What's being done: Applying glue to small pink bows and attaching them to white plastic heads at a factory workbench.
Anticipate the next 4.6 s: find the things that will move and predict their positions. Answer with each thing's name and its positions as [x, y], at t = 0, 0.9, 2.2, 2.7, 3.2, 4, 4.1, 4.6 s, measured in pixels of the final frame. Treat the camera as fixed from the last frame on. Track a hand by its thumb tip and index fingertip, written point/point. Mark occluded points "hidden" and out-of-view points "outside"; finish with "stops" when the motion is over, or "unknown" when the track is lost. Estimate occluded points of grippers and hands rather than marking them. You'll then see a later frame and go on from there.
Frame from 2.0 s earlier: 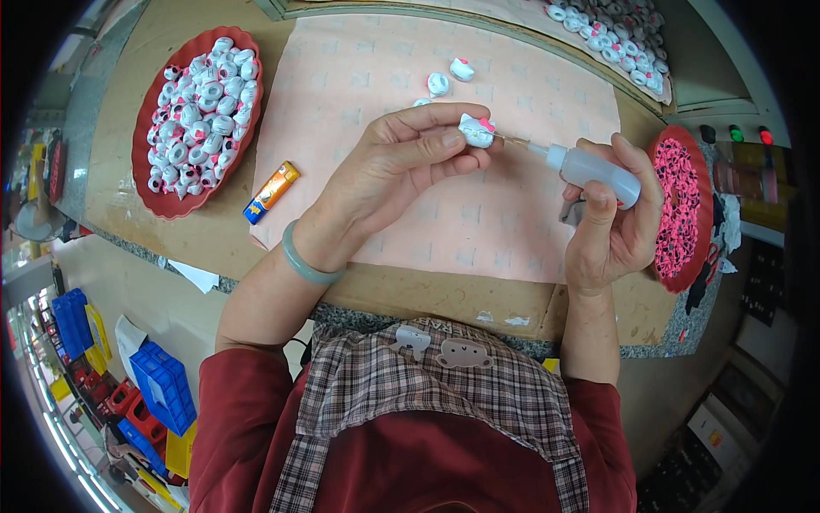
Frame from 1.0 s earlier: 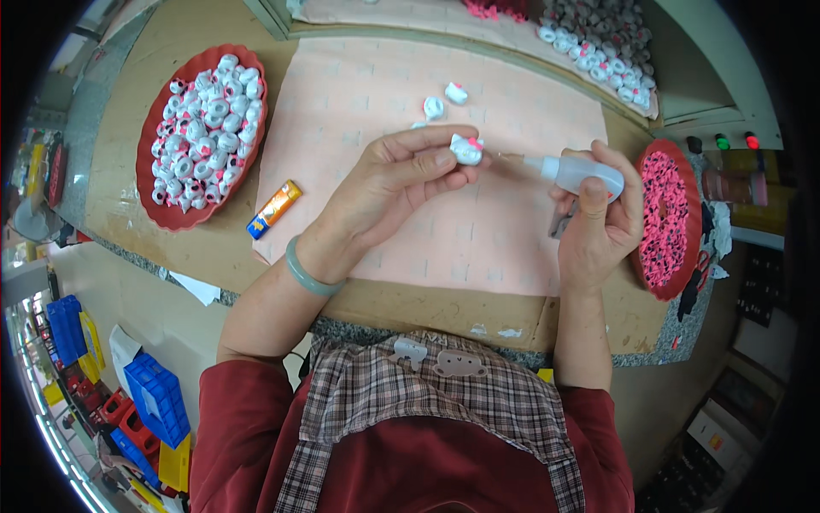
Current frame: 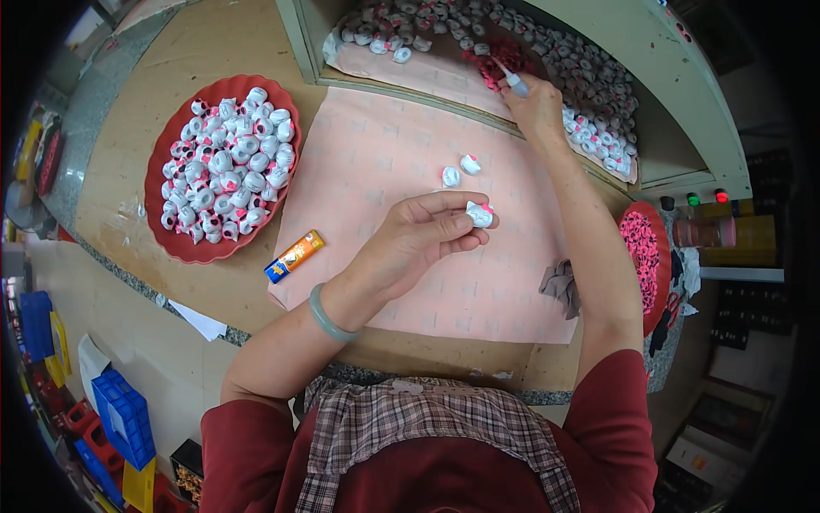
translucent glue bottle: [516, 85] [531, 219] [543, 252] [540, 247] [563, 238] [544, 241] [543, 242] [535, 243]
white plastic cat head: [479, 214] [483, 215] [494, 235] [488, 224] stops
pink and black bow-shaped piece: hidden [497, 207] [509, 234] [515, 239] [528, 227] [498, 238] [496, 239] [490, 238]
left hand: [465, 216]/[482, 201] [469, 217]/[490, 196] [480, 234]/[500, 220] [472, 224]/[493, 209] [476, 229]/[495, 204] [483, 238]/[493, 208] [483, 240]/[492, 210] [482, 240]/[493, 216]
right hand: [506, 90]/[508, 81] [502, 218]/[497, 204] [515, 236]/[515, 221] [507, 241]/[516, 231] [526, 234]/[532, 218] [506, 243]/[512, 233] [505, 244]/[511, 235] [496, 244]/[503, 239]

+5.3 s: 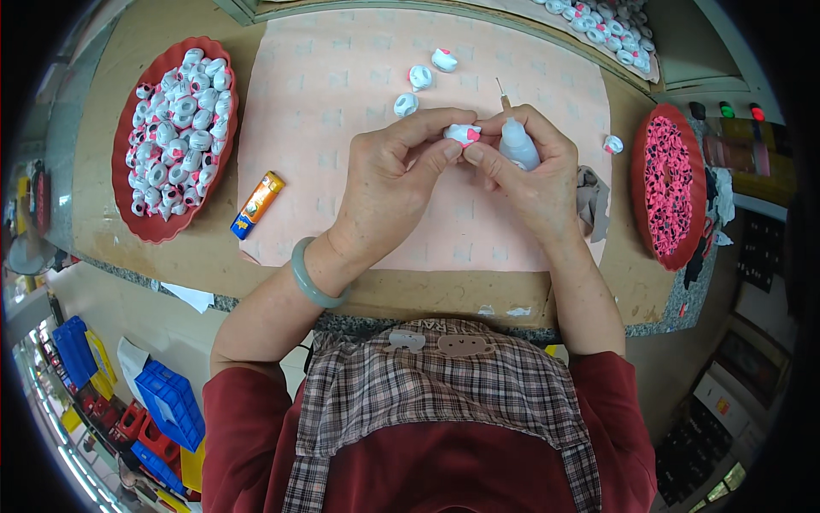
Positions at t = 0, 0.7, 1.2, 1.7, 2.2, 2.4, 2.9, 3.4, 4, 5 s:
translucent glue bottle: [518, 145] [515, 146] [522, 140] [540, 133] [548, 126] [540, 123] [530, 123] [528, 123] [546, 125] [595, 154]
white plastic cat head: [461, 135] [459, 132] [462, 128] [467, 126] [456, 118] [451, 118] [217, 97] hidden hidden hidden
white plastic cat head: hidden hidden hidden hidden hidden hidden [427, 120] [427, 120] [456, 114] [456, 121]
pink and black bow-shaped piece: [464, 147] hidden hidden [469, 136] [449, 120] [444, 116] hidden hidden hidden hidden
left hand: [458, 146]/[471, 119] [452, 142]/[465, 120] [455, 141]/[467, 114] [459, 137]/[474, 108] [427, 112]/[465, 100] [424, 114]/[466, 101] [223, 102]/[221, 72] [392, 118]/[425, 92] [465, 138]/[476, 95] [442, 126]/[459, 98]
right hand: [471, 149]/[485, 134] [468, 145]/[478, 134] [475, 141]/[482, 128] [492, 134]/[493, 123] [511, 115]/[507, 109] [504, 116]/[500, 112] [490, 124]/[488, 121] [489, 121]/[487, 116] [541, 108]/[538, 81] [611, 161]/[620, 110]

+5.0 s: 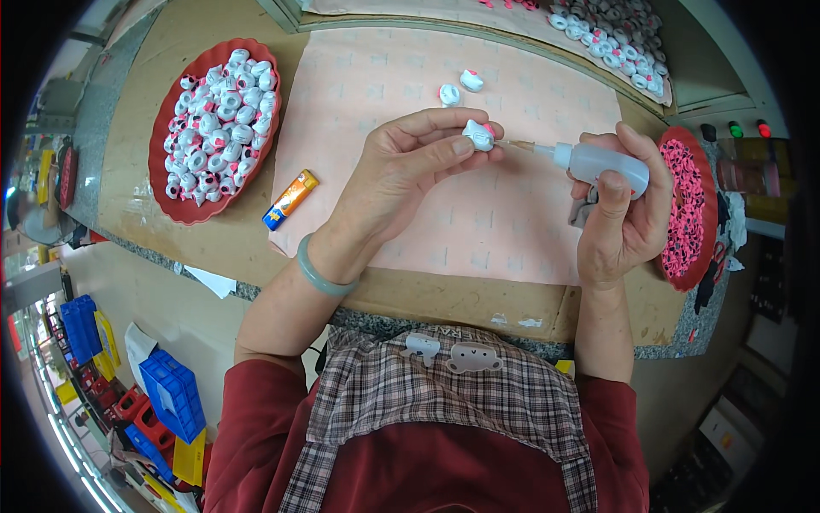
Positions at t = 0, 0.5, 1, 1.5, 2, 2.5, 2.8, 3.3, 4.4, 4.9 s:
translucent glue bottle: [601, 165] [589, 165] [590, 161] [586, 162] [585, 165] [588, 166] [588, 165] [591, 167] [588, 161] [594, 127]
right hand: [614, 170]/[624, 125] [598, 168]/[609, 125] [593, 161]/[608, 123] [588, 160]/[602, 126] [593, 168]/[602, 128] [597, 170]/[609, 129] [597, 170]/[609, 129] [603, 173]/[614, 129] [595, 161]/[604, 124] [595, 129]/[600, 104]

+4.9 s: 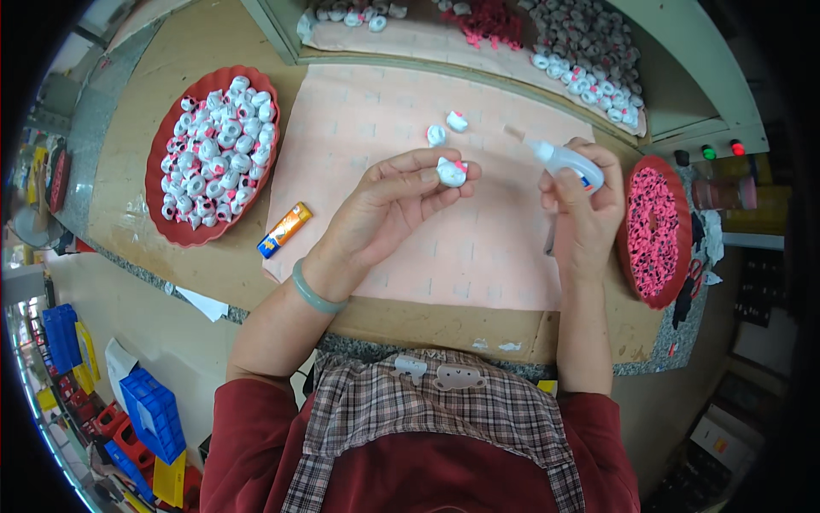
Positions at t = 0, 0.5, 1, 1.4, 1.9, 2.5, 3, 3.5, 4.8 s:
translucent glue bottle: [569, 164] [533, 61] [514, 39] [539, 113] [522, 177] [541, 187] [540, 192] [531, 193] [517, 191]
white plastic cat head: [451, 172] [458, 177] [462, 180] [450, 165] [450, 164] [453, 166] [464, 177] [471, 188] [466, 186]
pink and black bow-shaped piece: hidden hidden hidden [490, 114] [478, 170] [493, 181] [490, 187] [476, 198] hidden
left hand: [434, 176]/[459, 153] [440, 180]/[463, 158] [445, 180]/[468, 163] [432, 168]/[456, 146] [433, 167]/[456, 145] [438, 169]/[459, 146] [458, 186]/[469, 162] [468, 199]/[476, 172] [461, 195]/[469, 182]
right hand: [569, 167]/[575, 143] [506, 70]/[513, 59] [503, 44]/[512, 30] [502, 117]/[504, 103] [483, 176]/[481, 156] [501, 189]/[506, 175] [501, 191]/[505, 184] [492, 196]/[502, 193] [478, 193]/[487, 183]

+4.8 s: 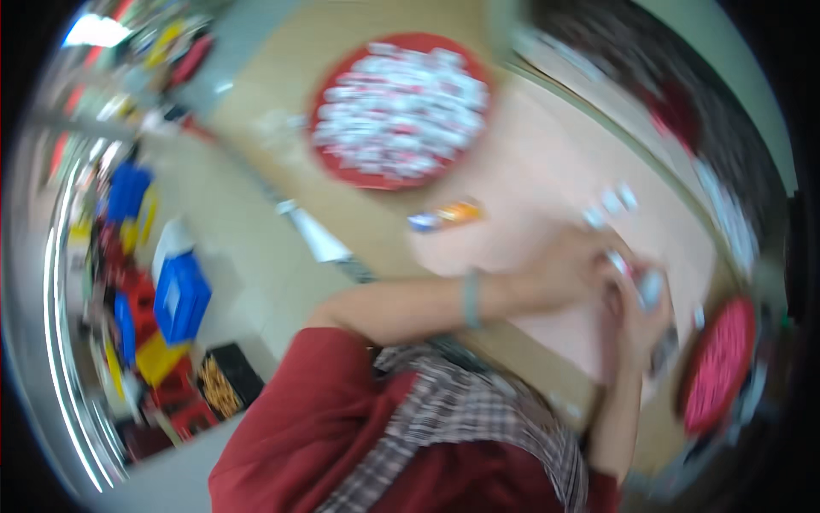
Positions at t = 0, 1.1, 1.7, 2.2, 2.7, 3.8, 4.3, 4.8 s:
translucent glue bottle: [650, 287] [665, 292] [665, 292] [670, 302] [655, 305] [659, 296] [665, 292] [660, 286]
white plastic cat head: [618, 263] [638, 262] [637, 257] [642, 272] [627, 273] [623, 267] [545, 144] hidden
left hand: [614, 271]/[625, 262] [633, 272]/[639, 266] [628, 265]/[636, 258] [630, 287]/[644, 278] [624, 282]/[635, 273] [621, 268]/[634, 259] [541, 156]/[554, 133] [514, 122]/[524, 97]
right hand: [621, 273]/[631, 268] [643, 270]/[646, 265] [641, 267]/[643, 268] [648, 278]/[652, 284] [633, 279]/[638, 279] [638, 272]/[637, 275] [653, 269]/[649, 273] [642, 266]/[640, 269]

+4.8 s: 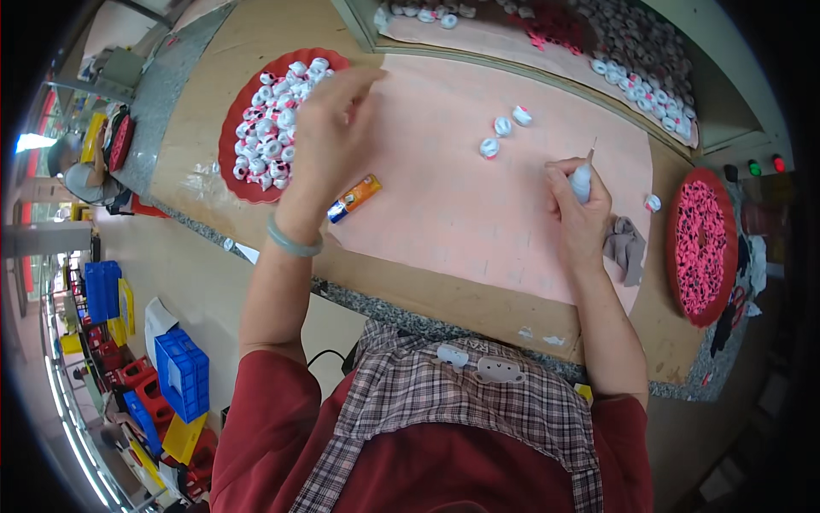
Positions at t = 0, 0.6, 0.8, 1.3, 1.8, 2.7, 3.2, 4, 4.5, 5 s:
translucent glue bottle: [580, 181] [578, 183] [572, 178] [617, 170] [607, 183] [597, 184] [598, 184] [597, 183] [592, 184] [590, 186]
white plastic cat head: [489, 147] [495, 147] [508, 150] [510, 155] [509, 156] [512, 160] [510, 158] [507, 156] [508, 154] hidden
left hand: [367, 97]/[367, 73] [498, 153]/[505, 127] [515, 165]/[521, 140] [500, 149]/[513, 130] [498, 156]/[513, 135] [506, 165]/[519, 145] [501, 159]/[513, 143] stops
right hand: [551, 170]/[552, 174] [555, 170]/[553, 172] [571, 163]/[565, 157] [603, 164]/[615, 142] [612, 186]/[627, 140] [594, 185]/[615, 144] [593, 185]/[614, 147] [590, 183]/[611, 147] [583, 187]/[603, 149] [588, 186]/[604, 145]

